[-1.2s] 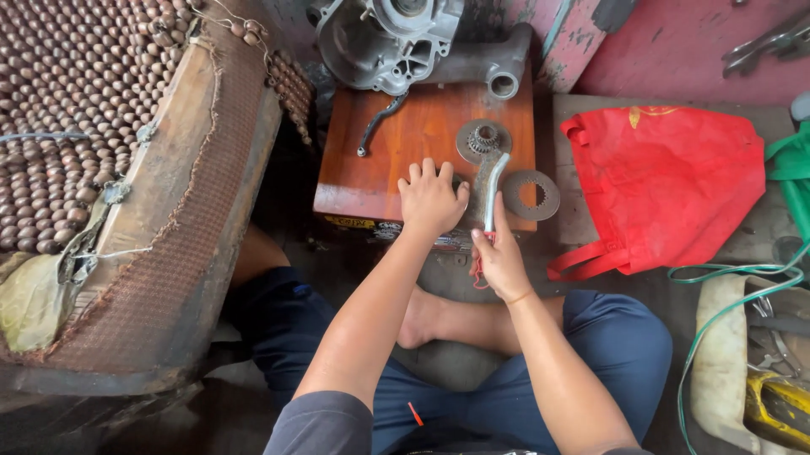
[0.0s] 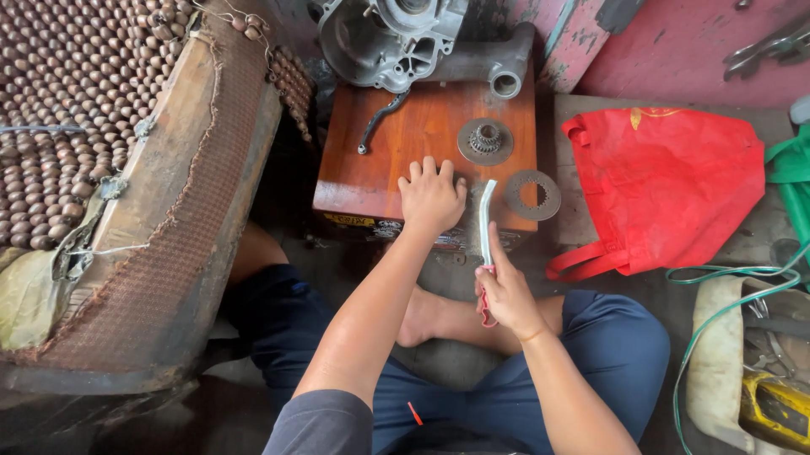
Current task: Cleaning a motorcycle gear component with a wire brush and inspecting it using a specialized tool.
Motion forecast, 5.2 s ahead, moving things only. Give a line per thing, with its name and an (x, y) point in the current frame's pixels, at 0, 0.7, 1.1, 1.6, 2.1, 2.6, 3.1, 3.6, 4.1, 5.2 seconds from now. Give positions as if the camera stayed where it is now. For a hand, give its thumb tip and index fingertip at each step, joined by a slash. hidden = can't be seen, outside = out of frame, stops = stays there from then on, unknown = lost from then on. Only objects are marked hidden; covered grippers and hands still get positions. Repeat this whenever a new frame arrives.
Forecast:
wire brush with red handle: (486, 249) (483, 249) (477, 259) (472, 252) (469, 255) (469, 254) (482, 230) (469, 246) (476, 235) (468, 247)
right hand: (481, 271)/(489, 224) (477, 270)/(487, 220) (468, 280)/(486, 235) (457, 274)/(485, 230) (446, 279)/(480, 232) (452, 269)/(483, 225) (464, 244)/(492, 206) (440, 272)/(483, 225) (448, 253)/(492, 205) (442, 280)/(481, 231)

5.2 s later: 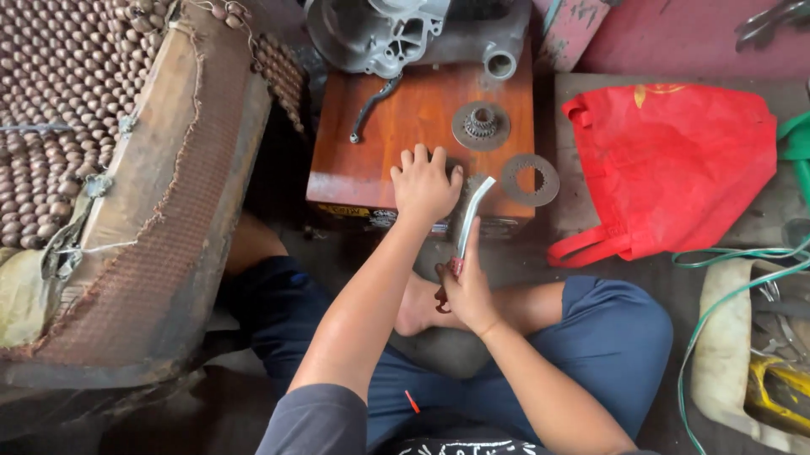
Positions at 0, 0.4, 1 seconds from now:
right hand: (438, 270)/(478, 220) (443, 245)/(486, 194) (445, 251)/(485, 203)

